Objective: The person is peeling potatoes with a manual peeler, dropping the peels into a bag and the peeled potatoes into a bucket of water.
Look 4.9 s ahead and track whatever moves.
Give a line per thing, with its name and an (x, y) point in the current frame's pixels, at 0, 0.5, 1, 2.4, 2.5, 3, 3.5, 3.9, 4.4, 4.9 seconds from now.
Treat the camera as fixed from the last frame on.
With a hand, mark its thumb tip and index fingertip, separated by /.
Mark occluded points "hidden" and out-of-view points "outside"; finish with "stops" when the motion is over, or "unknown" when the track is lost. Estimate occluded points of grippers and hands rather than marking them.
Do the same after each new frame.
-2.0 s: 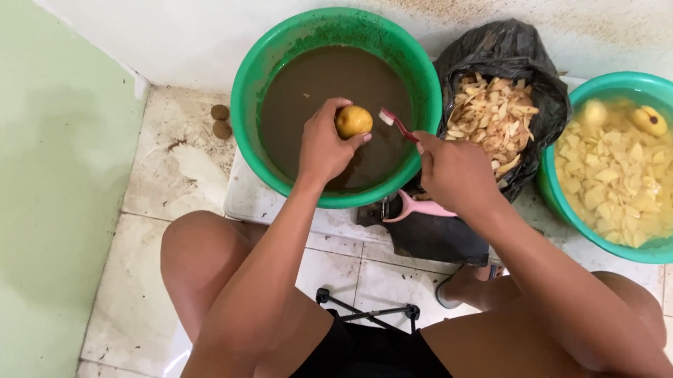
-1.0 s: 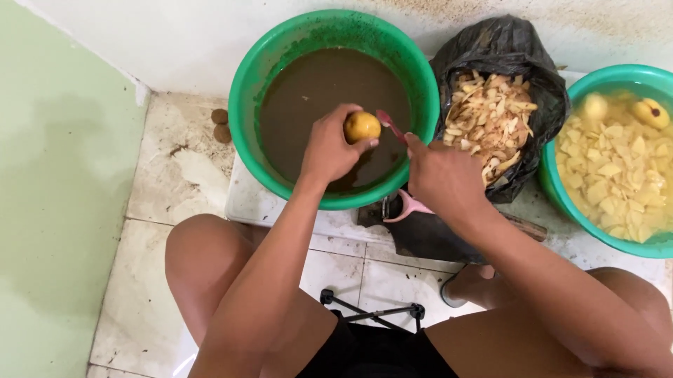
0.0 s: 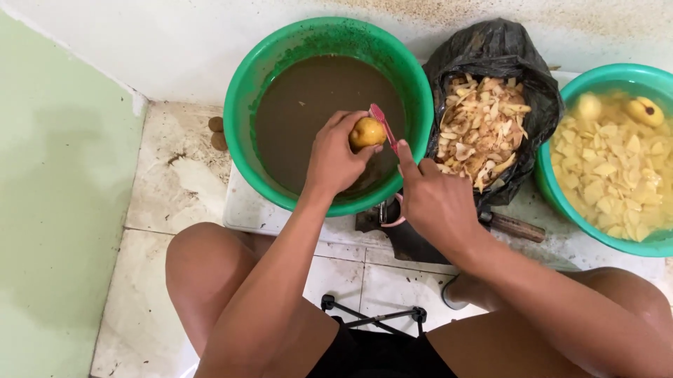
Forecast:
yellow potato: (368, 133) (354, 130) (360, 139) (367, 146) (361, 139) (362, 144) (363, 138) (347, 132) (362, 139) (360, 139)
red toothbrush: (395, 146) (387, 152) (391, 150) (395, 155) (392, 155) (392, 160) (395, 153) (388, 161) (391, 147) (388, 150)
left hand: (379, 148)/(367, 115) (365, 143)/(350, 113) (371, 154)/(358, 123) (380, 159)/(370, 131) (374, 151)/(360, 124) (371, 156)/(358, 125) (373, 142)/(360, 118) (364, 142)/(348, 112) (375, 151)/(362, 121) (372, 153)/(346, 117)
right hand: (407, 174)/(401, 146) (400, 183)/(394, 151) (407, 176)/(398, 149) (411, 180)/(400, 152) (408, 181)/(399, 156) (409, 185)/(398, 160) (406, 168)/(397, 152) (396, 169)/(386, 164) (408, 175)/(396, 152) (406, 176)/(394, 151)

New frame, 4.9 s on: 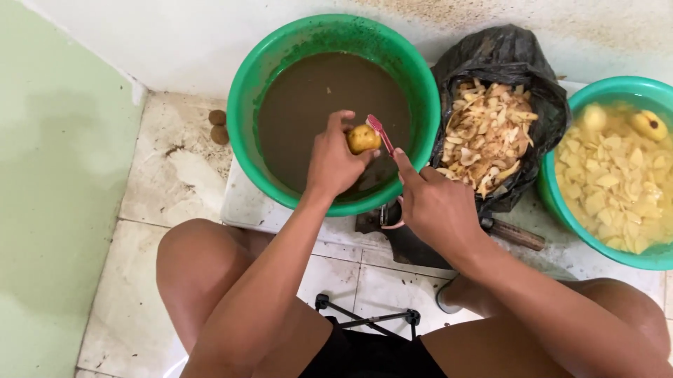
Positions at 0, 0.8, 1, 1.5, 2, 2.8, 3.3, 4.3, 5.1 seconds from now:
yellow potato: (364, 140) (357, 129) (358, 129) (369, 144) (363, 126) (362, 123) (342, 120) (369, 131) (351, 116)
left hand: (376, 154)/(351, 116) (370, 133)/(347, 106) (361, 117)/(353, 110) (368, 126)/(368, 127) (371, 139)/(362, 107) (366, 137)/(357, 107) (348, 133)/(335, 102) (380, 147)/(370, 105) (355, 119)/(351, 84)

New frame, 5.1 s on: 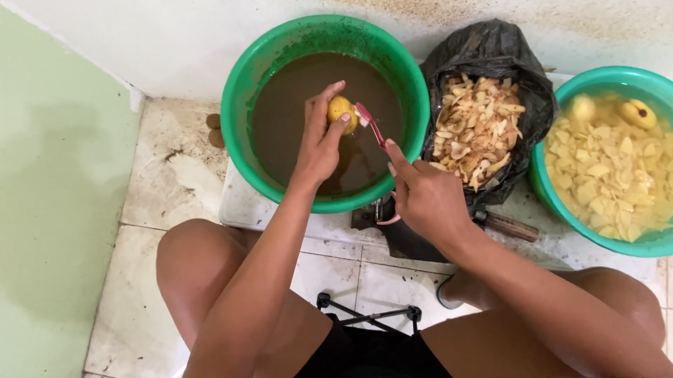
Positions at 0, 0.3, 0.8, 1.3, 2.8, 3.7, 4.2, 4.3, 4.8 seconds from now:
yellow potato: (342, 114) (365, 127) (335, 125) (340, 133) (348, 130) (346, 130) (345, 131) (344, 134) (352, 138)
red toothbrush: (384, 145) (392, 139) (376, 155) (373, 154) (389, 161) (393, 149) (384, 152) stops
left hand: (345, 117)/(341, 83) (350, 117)/(361, 95) (314, 101)/(340, 110) (328, 108)/(344, 119) (363, 142)/(342, 116) (360, 138)/(340, 118) (360, 140)/(338, 117) (361, 143)/(338, 120) (366, 152)/(347, 118)
right hand: (401, 171)/(387, 143) (406, 165)/(395, 137) (394, 184)/(381, 156) (393, 182)/(378, 152) (402, 175)/(394, 165) (406, 170)/(394, 147) (402, 179)/(390, 150) stops

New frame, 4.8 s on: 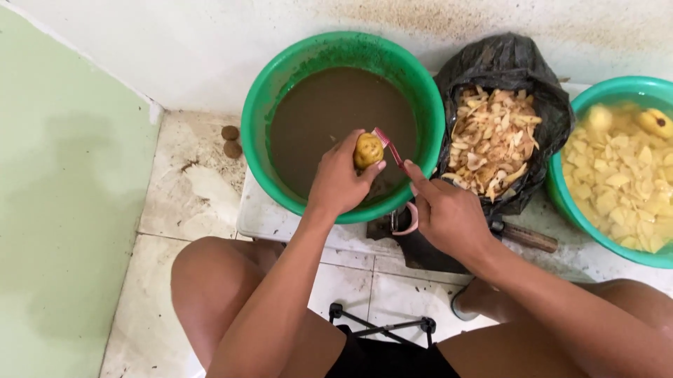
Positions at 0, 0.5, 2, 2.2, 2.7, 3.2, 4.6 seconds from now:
yellow potato: (368, 151) (381, 143) (368, 151) (372, 150) (365, 148) (375, 155) (365, 152)
left hand: (382, 165)/(363, 132) (396, 158)/(376, 122) (382, 169)/(369, 130) (385, 168)/(368, 124) (378, 162)/(366, 123) (386, 175)/(376, 124) (377, 167)/(369, 131)

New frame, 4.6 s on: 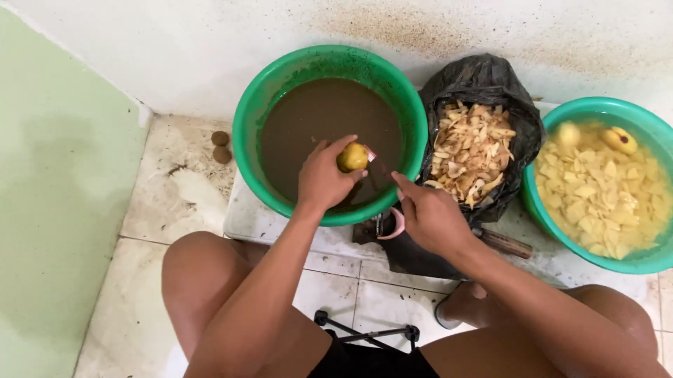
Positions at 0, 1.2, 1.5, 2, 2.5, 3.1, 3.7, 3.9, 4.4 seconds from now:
yellow potato: (352, 158) (366, 154) (364, 151) (363, 147) (359, 156) (356, 159) (366, 149) (359, 140) (368, 158)
red toothbrush: (390, 176) (389, 164) (389, 164) (386, 166) (386, 168) (387, 171) (402, 157) (408, 157) (404, 151)
left hand: (363, 172)/(356, 137) (380, 173)/(364, 135) (375, 170)/(359, 134) (380, 166)/(367, 120) (373, 174)/(356, 131) (369, 177)/(354, 132) (372, 166)/(360, 127) (356, 147)/(360, 118) (381, 174)/(374, 149)
right hand: (405, 200)/(393, 176) (406, 189)/(394, 165) (405, 191)/(392, 164) (400, 188)/(391, 164) (402, 192)/(392, 169) (399, 193)/(390, 170) (415, 177)/(407, 157) (426, 179)/(414, 156) (413, 162)/(414, 153)

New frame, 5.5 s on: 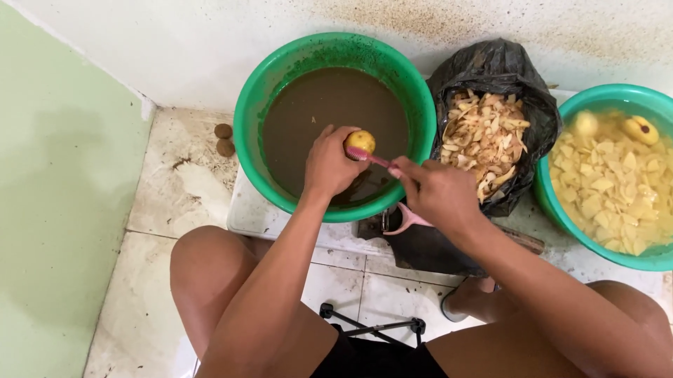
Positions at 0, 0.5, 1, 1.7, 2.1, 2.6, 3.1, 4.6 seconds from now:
red toothbrush: (391, 165) (401, 152) (398, 156) (401, 152) (405, 144) (402, 145) (398, 153) (404, 142)
left hand: (370, 161)/(358, 132) (371, 158)/(360, 128) (375, 161)/(363, 132) (379, 162)/(362, 134) (377, 157)/(362, 124) (379, 152)/(356, 120) (378, 151)/(357, 121) (376, 154)/(362, 118)
right hand: (399, 174)/(397, 164) (408, 163)/(406, 152) (404, 167)/(404, 160) (407, 163)/(406, 154) (412, 156)/(411, 144) (411, 159)/(408, 149) (407, 162)/(404, 158) (410, 152)/(410, 143)

